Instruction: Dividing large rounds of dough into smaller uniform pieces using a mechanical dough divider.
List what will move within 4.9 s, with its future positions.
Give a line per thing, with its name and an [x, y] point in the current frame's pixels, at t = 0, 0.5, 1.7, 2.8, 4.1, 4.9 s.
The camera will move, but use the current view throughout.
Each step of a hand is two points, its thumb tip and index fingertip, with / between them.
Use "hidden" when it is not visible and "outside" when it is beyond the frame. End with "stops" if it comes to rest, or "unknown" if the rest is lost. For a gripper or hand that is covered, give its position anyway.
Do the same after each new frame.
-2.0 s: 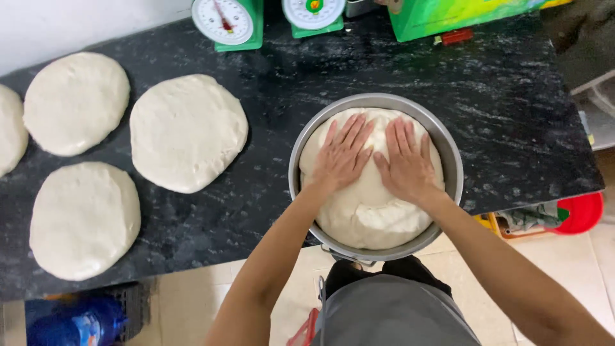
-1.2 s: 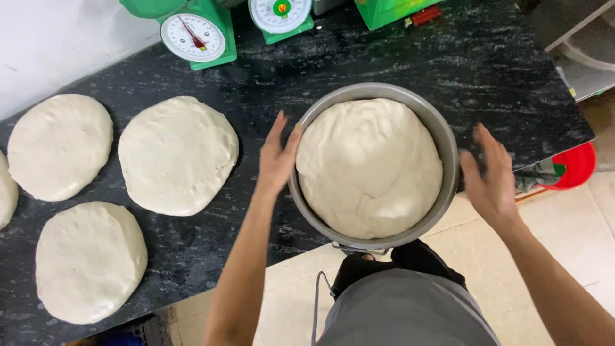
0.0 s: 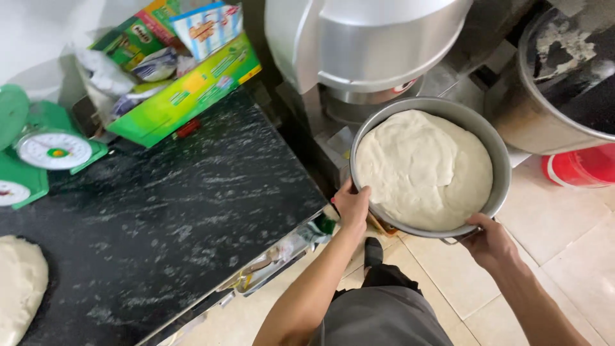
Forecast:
round metal pan: [430, 167] [424, 133] [371, 103] stops
large dough round: [424, 170] [421, 134] hidden hidden hidden hidden
left hand: [368, 190]/[359, 174] [373, 154]/[362, 145] [284, 170]/[263, 160] [314, 224]/[283, 176] [313, 229]/[282, 176] [326, 186]/[284, 166]
right hand: [469, 218]/[464, 218] [459, 171]/[455, 173] [391, 149]/[393, 153] [295, 193]/[292, 172] [403, 152]/[404, 140] [406, 102]/[413, 101]

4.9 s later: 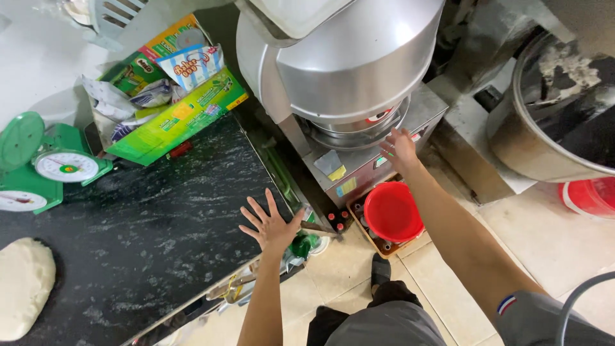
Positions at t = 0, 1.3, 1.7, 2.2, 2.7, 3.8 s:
round metal pan: [358, 135] [367, 133] [391, 144] [409, 222] outside outside
large dough round: hidden hidden [388, 150] [416, 216] [186, 310] outside
left hand: [305, 212]/[267, 191] [305, 202]/[267, 189] [339, 172]/[338, 176] [342, 211]/[344, 204] outside outside
right hand: [392, 130]/[402, 129] [402, 118]/[404, 120] [421, 181]/[419, 186] [498, 251]/[495, 246] [231, 265]/[228, 246] outside

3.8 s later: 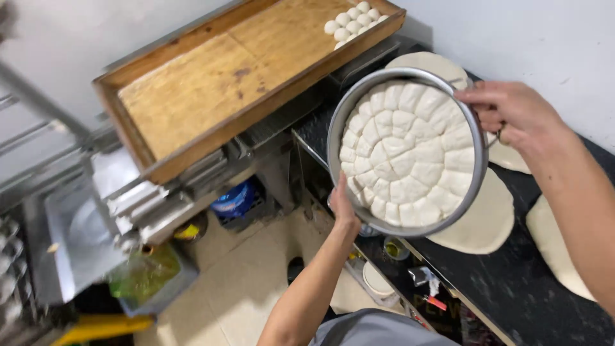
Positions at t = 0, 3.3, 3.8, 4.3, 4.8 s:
large dough round: [406, 154] [359, 123] stops
large dough round: [430, 65] [430, 65] [430, 65] [421, 82] [420, 72]
left hand: [342, 175]/[344, 176] [446, 109]/[451, 101] [409, 60]/[403, 55] [428, 66]/[418, 69] [410, 72]/[400, 75]
right hand: [462, 90]/[474, 101] outside [464, 96]/[473, 95] [450, 65]/[452, 78] [447, 78]/[451, 82]

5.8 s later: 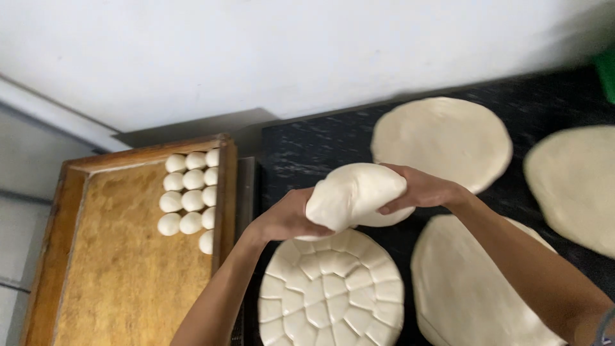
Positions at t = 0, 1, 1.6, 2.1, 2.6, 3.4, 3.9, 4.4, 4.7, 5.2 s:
large dough round: [356, 197] outside outside outside outside outside outside outside outside outside
left hand: [332, 236]/[341, 194] outside outside outside outside outside outside outside outside outside
right hand: [380, 216]/[363, 177] outside outside outside outside outside outside outside outside outside

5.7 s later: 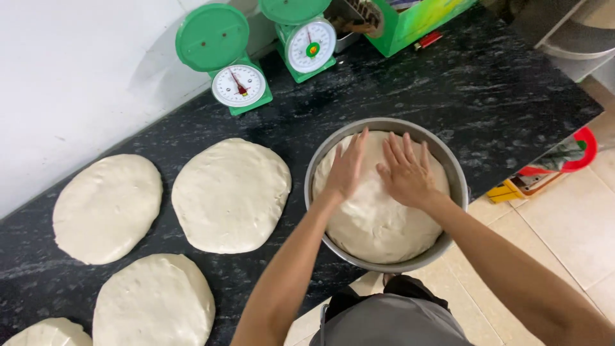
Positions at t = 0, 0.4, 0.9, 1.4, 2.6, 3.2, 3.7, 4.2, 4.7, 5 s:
large dough round: [381, 197] [381, 197] [387, 197] [386, 194] [383, 197] [388, 196] stops
left hand: [367, 158]/[366, 132] [355, 167]/[353, 144] [334, 206]/[317, 192] [347, 223]/[336, 222] [342, 198]/[312, 181] [339, 176]/[302, 169] [398, 181]/[390, 152] [392, 166]/[389, 139] [380, 165]/[384, 140] [377, 151]/[378, 132]
right hand: [381, 167]/[391, 142] [372, 165]/[377, 141] [348, 172]/[344, 145] [333, 202]/[321, 171] [359, 249]/[342, 217] [441, 149]/[440, 132] [392, 174]/[384, 141] [404, 176]/[406, 148] [381, 194]/[392, 160] [428, 172]/[427, 146]

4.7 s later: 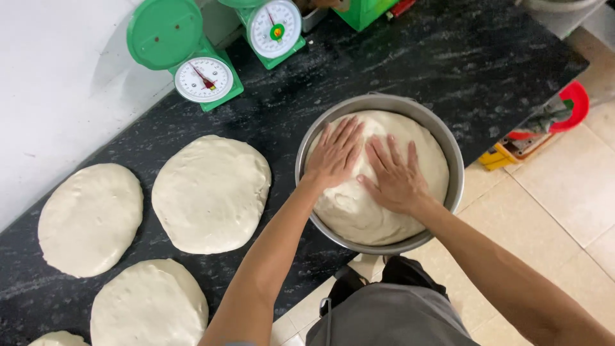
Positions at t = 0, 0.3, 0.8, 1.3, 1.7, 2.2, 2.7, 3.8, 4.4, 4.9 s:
round metal pan: [380, 174] [380, 174] [374, 168] [388, 163] stops
large dough round: [377, 177] [373, 178] [370, 174] [377, 174] [377, 175] [378, 177] [385, 167] [387, 167] [392, 167] [393, 167]
left hand: [358, 147]/[360, 121] [352, 133]/[353, 114] [377, 164]/[368, 138] [372, 143]/[374, 115] [370, 146]/[374, 119] [362, 125]/[365, 104] [371, 147]/[360, 126] [381, 140]/[373, 110] [354, 126]/[354, 106] [311, 154]/[308, 138]
right hand: [360, 177]/[369, 141] [404, 150]/[402, 123] [424, 123]/[424, 104] [373, 142]/[380, 110] [375, 150]/[385, 120] [442, 134]/[456, 107] [407, 150]/[418, 129] [401, 142]/[421, 110] [368, 131]/[378, 100] [327, 180]/[327, 148]

